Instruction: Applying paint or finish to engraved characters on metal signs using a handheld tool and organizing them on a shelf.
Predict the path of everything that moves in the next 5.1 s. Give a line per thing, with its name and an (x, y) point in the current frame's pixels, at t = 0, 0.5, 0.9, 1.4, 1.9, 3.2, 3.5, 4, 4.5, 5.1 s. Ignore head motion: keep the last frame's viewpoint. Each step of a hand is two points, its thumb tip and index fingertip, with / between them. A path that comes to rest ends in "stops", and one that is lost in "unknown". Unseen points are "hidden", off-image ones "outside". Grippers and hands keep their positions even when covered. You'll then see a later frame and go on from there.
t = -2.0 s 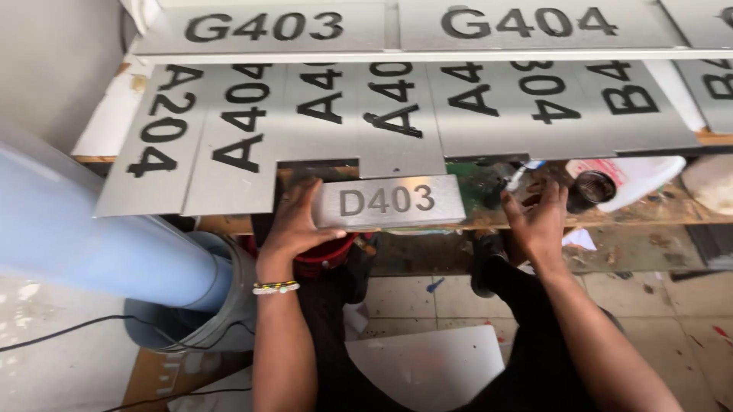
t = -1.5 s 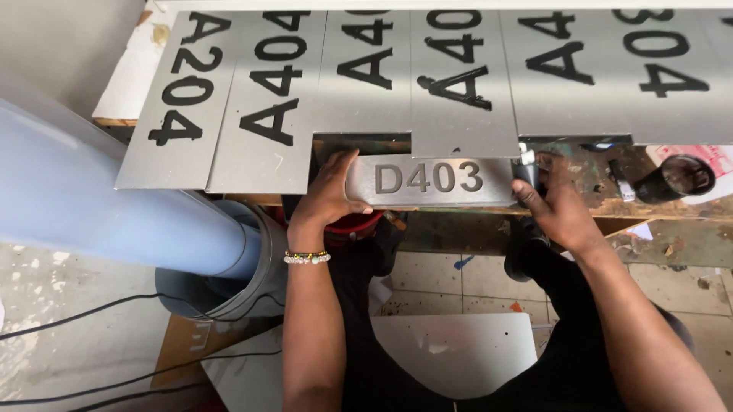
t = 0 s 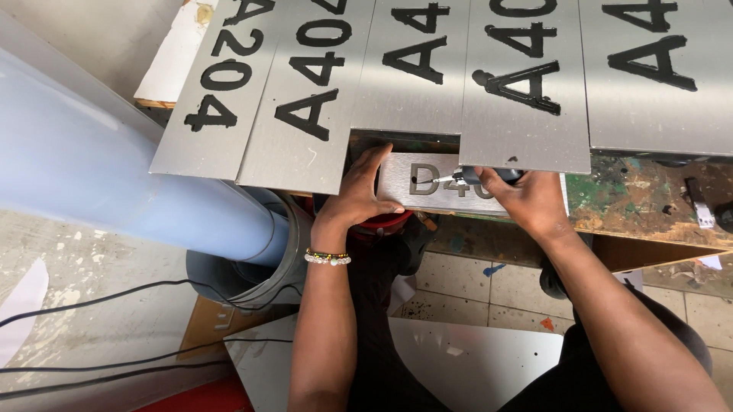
dark squeeze bottle with white nozzle: (495, 175) (500, 182) (515, 180) hidden hidden hidden hidden (566, 167) stops
right hand: (492, 188)/(501, 194) (497, 182)/(511, 205) (521, 192)/(535, 205) (506, 171)/(526, 148) (487, 162)/(504, 146) (485, 152)/(496, 154) (490, 153)/(499, 159) (531, 170)/(539, 180) (538, 167)/(547, 192) (546, 164)/(547, 183)

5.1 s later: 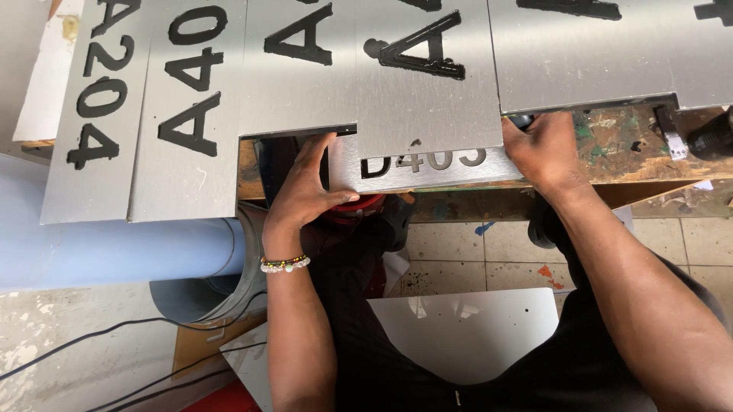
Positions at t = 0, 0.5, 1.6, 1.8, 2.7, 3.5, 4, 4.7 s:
dark squeeze bottle with white nozzle: (519, 120) (521, 126) (512, 130) (514, 129) (540, 127) (533, 123) (544, 124) (547, 135)
right hand: (503, 118)/(507, 138) (499, 127)/(523, 156) (487, 135)/(515, 162) (490, 131)/(518, 161) (520, 120)/(537, 153) (517, 116)/(545, 140) (528, 118)/(573, 154) (530, 132)/(558, 153)

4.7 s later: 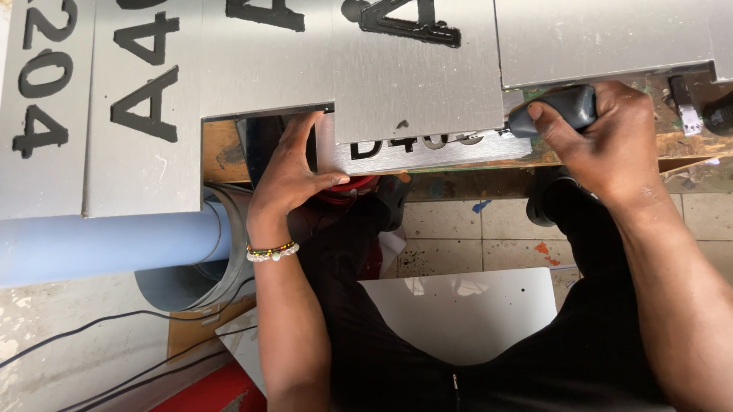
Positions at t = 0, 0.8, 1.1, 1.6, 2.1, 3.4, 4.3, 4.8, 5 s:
dark squeeze bottle with white nozzle: (555, 110) (551, 109) (591, 95) (594, 93) (596, 90) (587, 96) (591, 110) (577, 108) (594, 107)
right hand: (536, 107)/(566, 131) (527, 106)/(542, 120) (578, 84)/(581, 108) (583, 84)/(605, 121) (585, 76)/(615, 110) (572, 84)/(618, 124) (570, 108)/(598, 122) (554, 102)/(566, 127) (573, 102)/(594, 128)

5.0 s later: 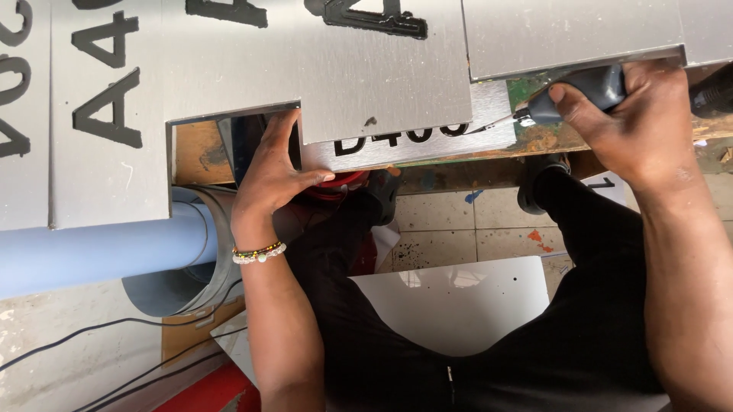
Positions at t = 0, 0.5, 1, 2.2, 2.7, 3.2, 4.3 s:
dark squeeze bottle with white nozzle: (576, 94) (632, 78) (596, 84) (594, 86) (600, 78) (555, 87) (470, 118)
right hand: (555, 89)/(577, 116) (631, 67)/(630, 97) (579, 74)/(578, 92) (574, 73)/(589, 120) (585, 61)/(583, 94) (538, 76)/(547, 102) (473, 117)/(482, 137)

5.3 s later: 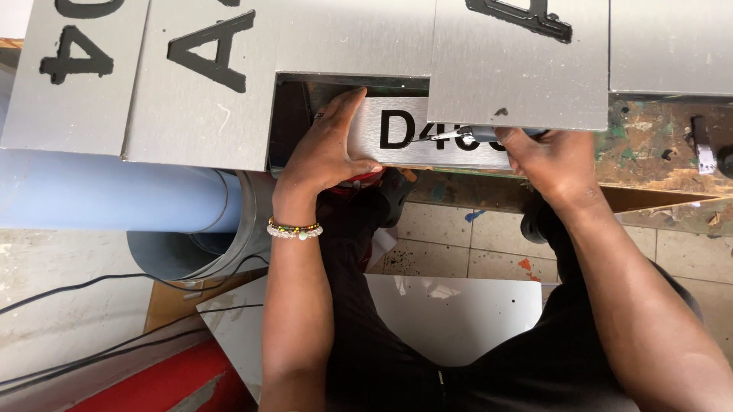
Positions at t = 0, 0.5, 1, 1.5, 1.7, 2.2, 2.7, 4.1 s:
metal sign engraved D403: (447, 134) (447, 134) (447, 134) (447, 134) (447, 134) (447, 134) (447, 134) (433, 155)
dark squeeze bottle with white nozzle: (507, 135) (500, 135) (503, 134) (496, 138) (524, 135) (670, 162) (657, 147) (645, 152)
left hand: (378, 171)/(363, 90) (377, 172)/(362, 90) (379, 170)/(367, 90) (376, 171)/(367, 91) (375, 170)/(365, 91) (376, 173)/(363, 91) (373, 173)/(364, 92) (359, 195)/(357, 108)
right hand: (499, 130)/(513, 168) (489, 131)/(543, 165) (506, 145)/(524, 161) (491, 153)/(506, 159) (527, 142)/(524, 161) (659, 182)/(662, 146) (620, 146)/(663, 163) (517, 210)/(534, 123)

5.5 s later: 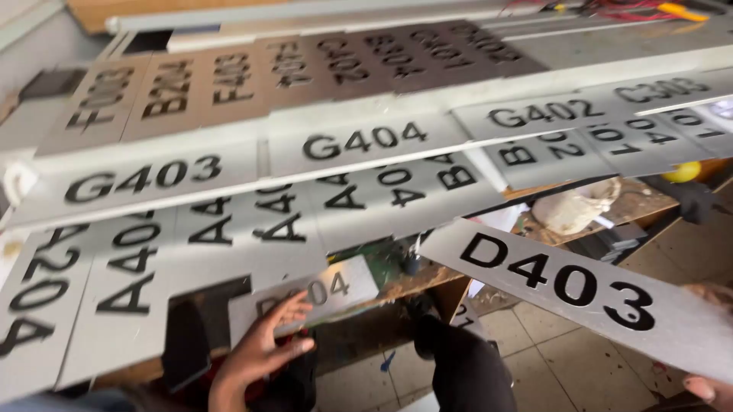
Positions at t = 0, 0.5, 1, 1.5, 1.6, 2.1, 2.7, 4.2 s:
metal sign engraved D403: hidden hidden outside (571, 64) (560, 59) (536, 46) (529, 45) hidden
dark squeeze bottle with white nozzle: (411, 261) (411, 261) (411, 261) (411, 261) (411, 261) (411, 261) (411, 261) (387, 285)
left hand: (310, 336)/(307, 290) (321, 324)/(313, 282) (330, 316)/(320, 280) (333, 310)/(324, 277) (333, 311)/(323, 277) (333, 309)/(322, 276) (333, 310)/(320, 276) (274, 343)/(251, 292)

